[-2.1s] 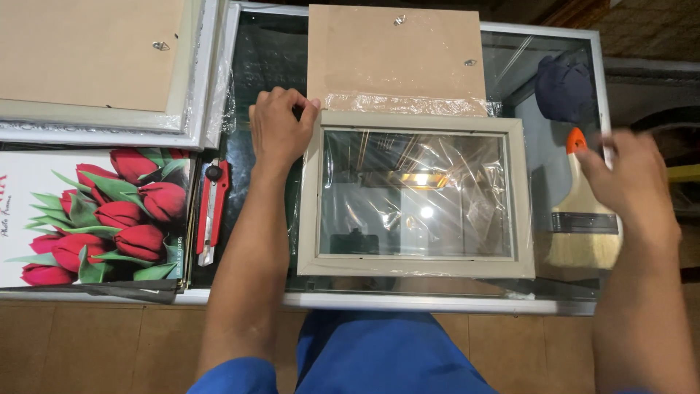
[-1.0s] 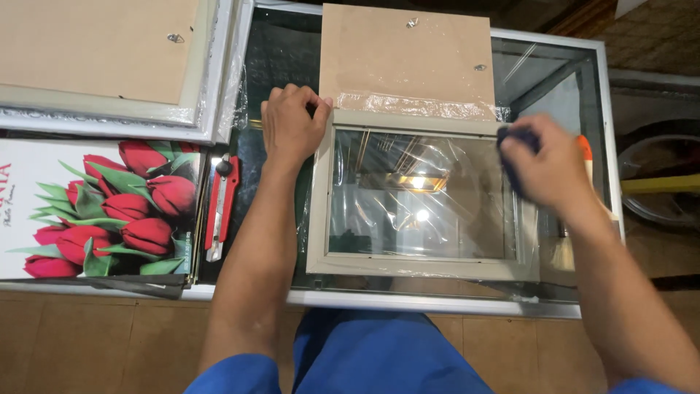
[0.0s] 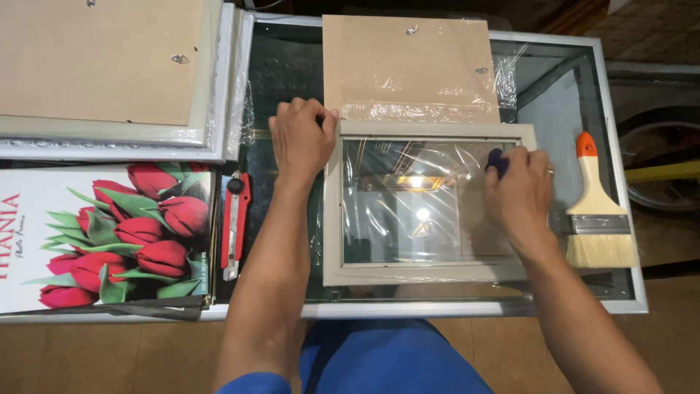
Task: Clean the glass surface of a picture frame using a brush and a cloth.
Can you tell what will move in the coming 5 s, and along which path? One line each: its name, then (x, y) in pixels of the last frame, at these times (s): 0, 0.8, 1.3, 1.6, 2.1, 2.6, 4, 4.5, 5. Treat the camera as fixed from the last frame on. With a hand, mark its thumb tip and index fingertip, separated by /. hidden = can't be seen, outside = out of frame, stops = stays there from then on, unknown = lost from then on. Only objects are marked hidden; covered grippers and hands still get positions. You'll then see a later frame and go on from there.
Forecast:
dark navy cloth: (498, 163) (499, 162) (386, 167) (488, 178) (423, 167) (348, 156) (387, 160) (495, 174) (394, 211)
right hand: (491, 172)/(506, 159) (493, 171)/(502, 159) (385, 174)/(378, 163) (478, 184)/(482, 170) (424, 178)/(424, 162) (346, 171)/(349, 152) (407, 164)/(409, 149) (466, 202)/(458, 170) (410, 223)/(395, 185)

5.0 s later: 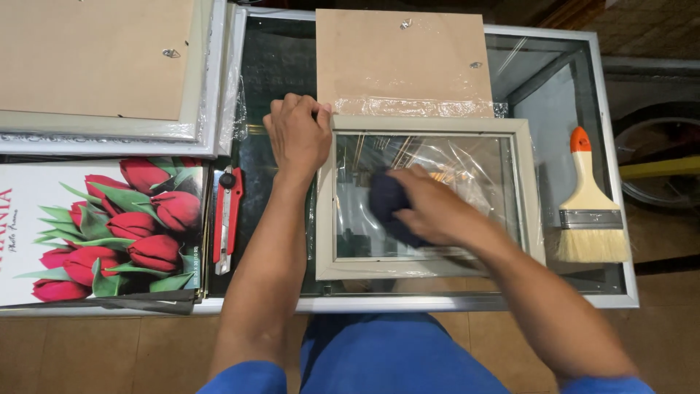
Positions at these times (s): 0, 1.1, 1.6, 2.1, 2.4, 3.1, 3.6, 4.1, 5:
dark navy cloth: (390, 206) (492, 198) (351, 213) (423, 207) (374, 211) (360, 191) (448, 146) (411, 151) (356, 139)
right hand: (407, 218)/(392, 179) (479, 175)/(493, 162) (371, 233)/(350, 194) (409, 213)/(433, 187) (384, 229)/(383, 189) (367, 204)/(370, 168) (447, 152)/(467, 137) (409, 167)/(422, 151) (363, 169)/(359, 148)

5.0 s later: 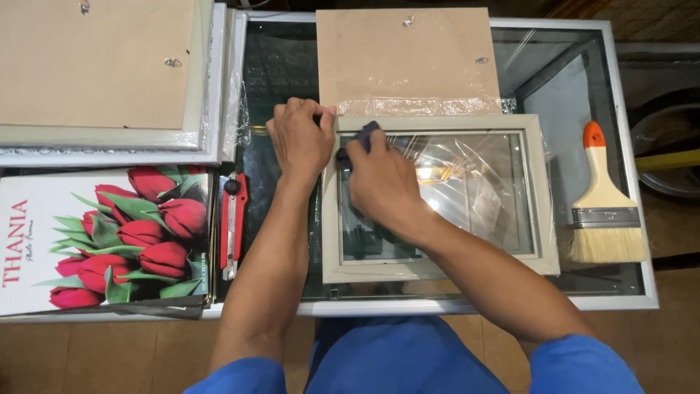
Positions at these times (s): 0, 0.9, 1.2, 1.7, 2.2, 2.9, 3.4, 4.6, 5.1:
dark navy cloth: (359, 143) (344, 175) (498, 159) (352, 159) (418, 158) (364, 242) (484, 188) (407, 216) (361, 202)
right hand: (367, 173)/(362, 152) (358, 193)/(355, 162) (484, 171)/(501, 151) (363, 173)/(357, 145) (421, 172)/(426, 153) (383, 265)/(366, 240) (478, 209)/(481, 186) (423, 241)/(408, 228) (370, 215)/(368, 183)

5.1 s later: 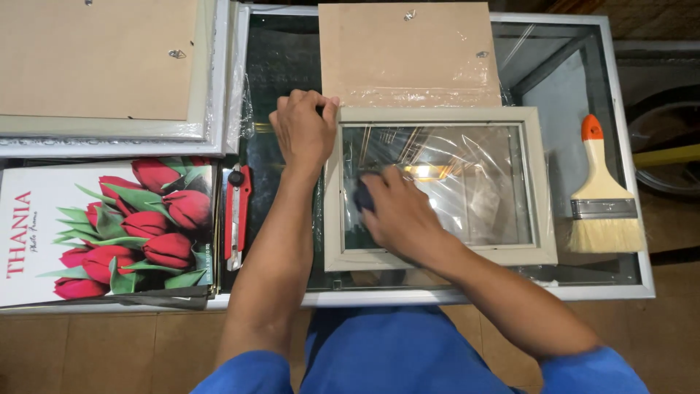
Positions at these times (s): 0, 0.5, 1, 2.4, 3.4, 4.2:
dark navy cloth: (365, 195) (431, 144) (515, 222) (507, 158) (500, 182) (462, 154)
right hand: (375, 208)/(373, 176) (437, 156)/(434, 137) (520, 234)/(509, 215) (493, 160)/(509, 145) (486, 195)/(500, 180) (452, 167)/(463, 155)

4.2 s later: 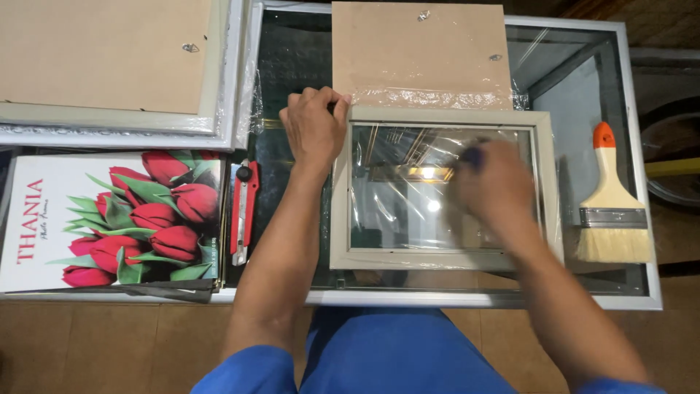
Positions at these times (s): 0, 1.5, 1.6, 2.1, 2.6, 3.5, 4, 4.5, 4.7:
dark navy cloth: (472, 158) (420, 210) (443, 160) (410, 139) (378, 134) (381, 164) (529, 157) (416, 162) (526, 168)
left hand: (348, 101)/(341, 107) (361, 88)/(347, 78) (397, 113)/(388, 104) (426, 132)/(405, 112) (373, 141)/(360, 126) (382, 174)/(370, 151) (508, 168)/(508, 150) (404, 175)/(397, 148) (503, 183)/(499, 165)
right hand: (462, 171)/(474, 159) (412, 208)/(406, 182) (438, 165)/(450, 135) (480, 151)/(480, 120) (511, 119)/(515, 106) (525, 120)/(519, 112) (520, 122)/(520, 111) stops

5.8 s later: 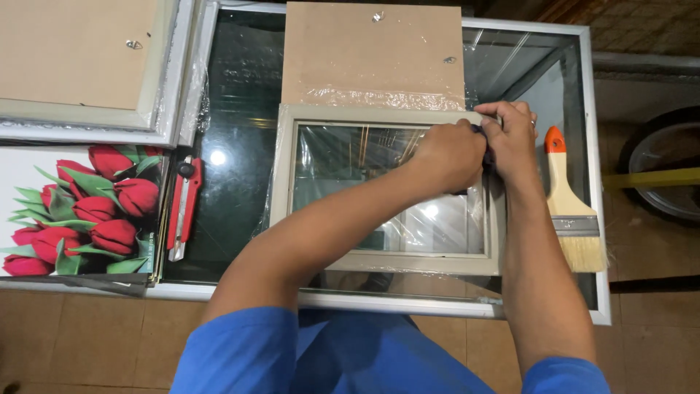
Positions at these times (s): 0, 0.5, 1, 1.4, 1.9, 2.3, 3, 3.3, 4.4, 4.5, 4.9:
dark navy cloth: (482, 151) (484, 191) (386, 236) (314, 238) (479, 233) (346, 221) (407, 218) (384, 201) (308, 168) (307, 156) (438, 149)
left hand: (471, 161)/(464, 147) (468, 199)/(462, 181) (372, 235)/(379, 230) (301, 235)/(306, 222) (461, 236)/(488, 218) (335, 229)/(350, 205) (392, 214)/(413, 208) (375, 204)/(387, 193) (299, 113)/(298, 106) (299, 111)/(297, 105) (299, 111)/(289, 105)
right hand: (485, 122)/(477, 112) (486, 121)/(476, 114) (485, 119)/(477, 114) (486, 118)/(478, 113) (488, 120)/(479, 114) (486, 118)/(477, 113) (487, 116)/(479, 110) (487, 117)/(478, 112) (303, 191)/(316, 148) (310, 183)/(307, 145) (414, 173)/(430, 139)

